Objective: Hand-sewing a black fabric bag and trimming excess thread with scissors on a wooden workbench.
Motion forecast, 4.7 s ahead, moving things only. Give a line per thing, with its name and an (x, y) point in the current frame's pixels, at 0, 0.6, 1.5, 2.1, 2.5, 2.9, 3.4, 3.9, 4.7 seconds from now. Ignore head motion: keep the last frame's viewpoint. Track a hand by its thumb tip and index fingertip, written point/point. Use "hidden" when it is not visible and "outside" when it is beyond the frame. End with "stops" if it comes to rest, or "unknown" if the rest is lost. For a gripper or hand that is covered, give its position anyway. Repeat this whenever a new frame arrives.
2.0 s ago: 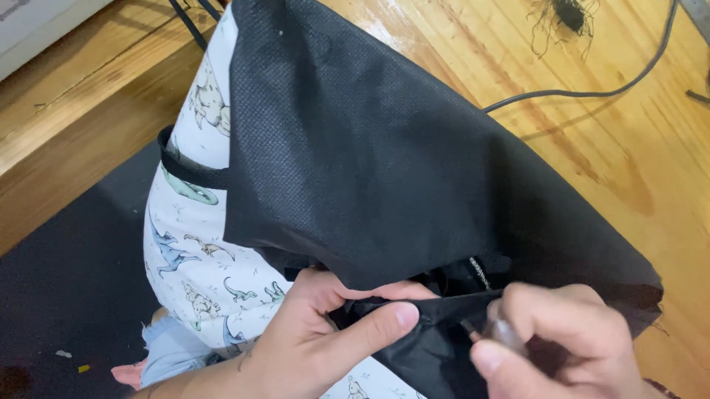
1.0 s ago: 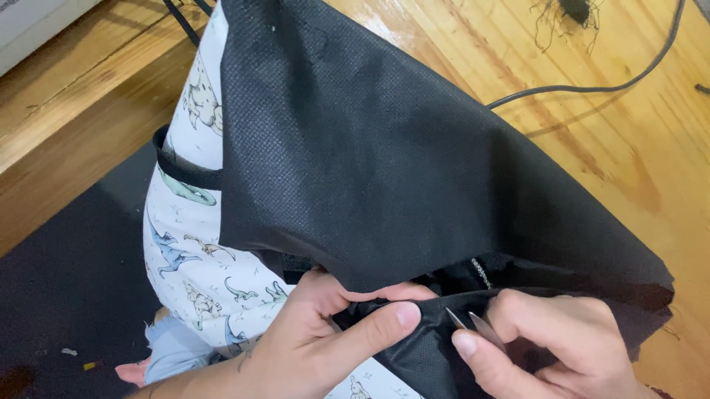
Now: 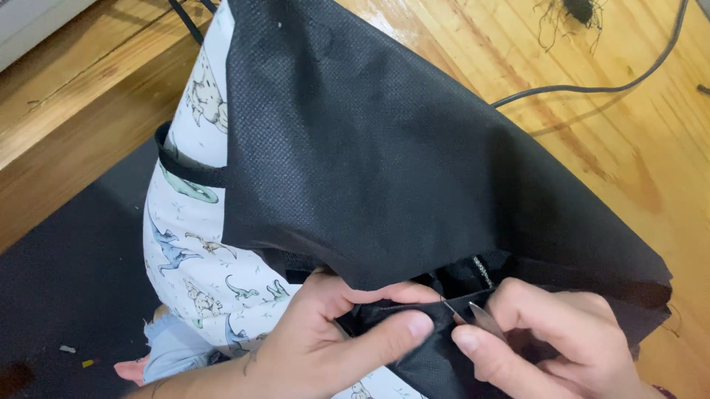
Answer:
metal scissors: (491, 329) (494, 341) (488, 342) (486, 342) (484, 334) (547, 363) (492, 340) (492, 327) (529, 363)
left hand: (426, 321)/(446, 314) (409, 295)/(438, 300) (411, 302)/(438, 313) (412, 305)/(439, 314) (413, 308)/(446, 314) (408, 301)/(437, 302) (406, 298)/(440, 314) (414, 305)/(445, 311) (414, 304)/(433, 298)
right hand: (465, 338)/(505, 359) (461, 342)/(524, 366) (458, 341)/(517, 369) (455, 342)/(514, 369) (455, 335)/(506, 366) (517, 300)/(547, 344) (457, 335)/(517, 368) (461, 327)/(518, 364) (497, 314)/(538, 356)

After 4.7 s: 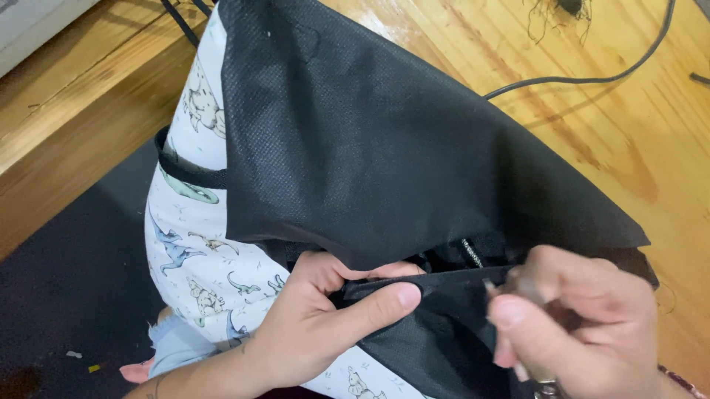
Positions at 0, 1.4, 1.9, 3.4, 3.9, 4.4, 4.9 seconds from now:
black and dinosaur-print fabric bag: (363, 199) (355, 193) (354, 206) (383, 212) (380, 201) (373, 211) (359, 198)
metal scissors: (526, 349) (499, 307) (493, 361) (436, 384) (490, 350) (556, 370) outside
left hand: (413, 294)/(432, 288) (405, 311)/(405, 275) (394, 330)/(398, 318) (400, 327)/(398, 329) (406, 323)/(408, 301) (456, 371)/(440, 304) (383, 260)/(362, 287)
right hand: (494, 302)/(535, 342) (477, 318)/(506, 329) (455, 363)/(477, 350) (433, 381)/(448, 369) (458, 344)/(485, 351) (502, 340)/(522, 347) outside

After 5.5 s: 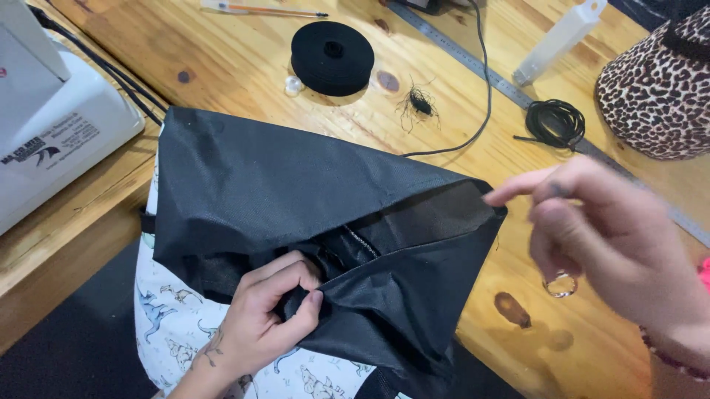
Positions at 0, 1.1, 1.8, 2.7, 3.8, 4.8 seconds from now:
black and dinosaur-print fabric bag: (300, 244) (290, 234) (294, 228) (303, 220) (294, 226) (298, 228)
metal scissors: (558, 260) (498, 247) (481, 305) (451, 278) (456, 296) (452, 287)
left hand: (320, 289)/(312, 301) (408, 260)/(407, 259) (406, 252)/(412, 254) (402, 253)/(415, 248) (403, 266)/(414, 266) (411, 272)/(419, 265)
right hand: (540, 205)/(529, 217) (466, 208)/(467, 226) (460, 272)/(473, 288) (430, 278)/(461, 297) (435, 302)/(466, 315) (432, 288)/(454, 303)

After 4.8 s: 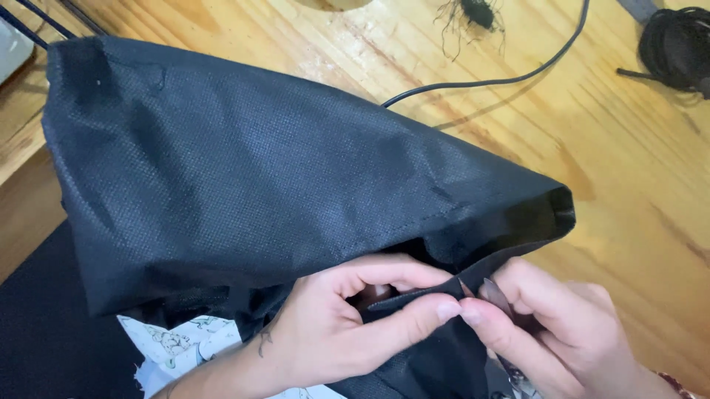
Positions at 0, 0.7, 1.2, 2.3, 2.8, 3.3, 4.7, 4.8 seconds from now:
black and dinosaur-print fabric bag: (277, 227) (285, 230) (281, 227) (288, 232) (289, 233) (285, 240) (286, 234) (285, 232)
metal scissors: (501, 316) (593, 356) (510, 324) (531, 341) (535, 342) (560, 374) (511, 338) (510, 336)
left hand: (448, 309)/(460, 294) (439, 308)/(456, 304) (436, 308)/(460, 295) (437, 318)/(456, 300) (455, 317)/(454, 302) (451, 319)/(435, 303) (430, 304)/(448, 300) (430, 304)/(448, 300)
right hand: (472, 315)/(502, 337) (575, 314)/(576, 324) (474, 324)/(502, 341) (498, 338)/(516, 334) (492, 332)/(515, 338) (544, 325)/(544, 333) (475, 333)/(504, 347) (474, 333)/(500, 344)

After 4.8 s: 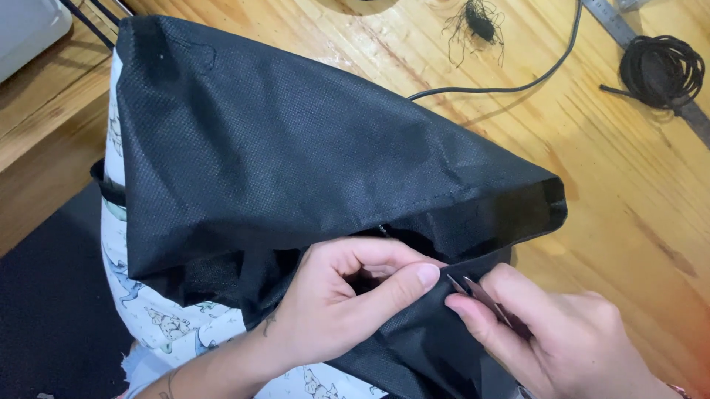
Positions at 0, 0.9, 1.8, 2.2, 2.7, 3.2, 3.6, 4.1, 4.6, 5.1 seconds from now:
black and dinosaur-print fabric bag: (300, 208) (303, 207) (299, 205) (307, 219) (259, 185) (307, 213) (302, 211) (291, 209) (310, 204) (309, 204)
metal scissors: (499, 315) (495, 312) (490, 309) (517, 339) (599, 351) (449, 337) (446, 329) (446, 329) (448, 335) (446, 336)
left hand: (431, 277)/(446, 276) (431, 268)/(442, 287) (432, 270)/(446, 288) (450, 299)/(466, 294) (311, 355)/(364, 278) (396, 318)/(398, 285) (301, 324)/(331, 309) (344, 301)/(358, 298) (336, 289)/(378, 290) (334, 294)/(378, 291)
right hand: (467, 311)/(490, 322) (458, 319)/(475, 300) (460, 318)/(473, 296) (493, 291)/(515, 295) (558, 369)/(590, 394) (437, 325)/(452, 360) (437, 310)/(432, 321) (427, 312)/(441, 341) (410, 345)/(467, 350) (409, 346)/(468, 353)

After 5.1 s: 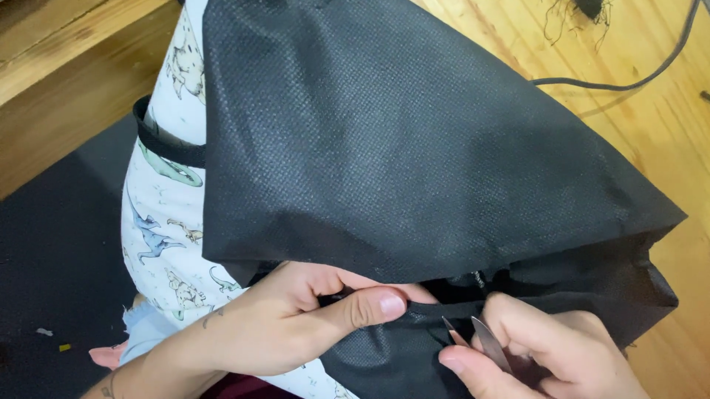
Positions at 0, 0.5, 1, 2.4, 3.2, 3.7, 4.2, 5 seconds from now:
black and dinosaur-print fabric bag: (368, 194) (369, 194) (367, 194) (350, 240) (346, 248) (362, 213) (364, 204) (383, 224)
metal scissors: (494, 352) (494, 348) (496, 344) (539, 370) outside outside outside outside
left hand: (396, 305)/(438, 302) (398, 307)/(444, 302) (404, 314)/(447, 306) outside/(413, 335) outside/(484, 360) (443, 305)/(436, 286) outside/(638, 296) (568, 379)/(668, 376)
right hand: (450, 356)/(519, 374) (449, 350)/(515, 371) (451, 343)/(510, 372) (527, 322)/(511, 342) (525, 390)/outside outside (673, 351)/(669, 327) (639, 370)/(672, 357)

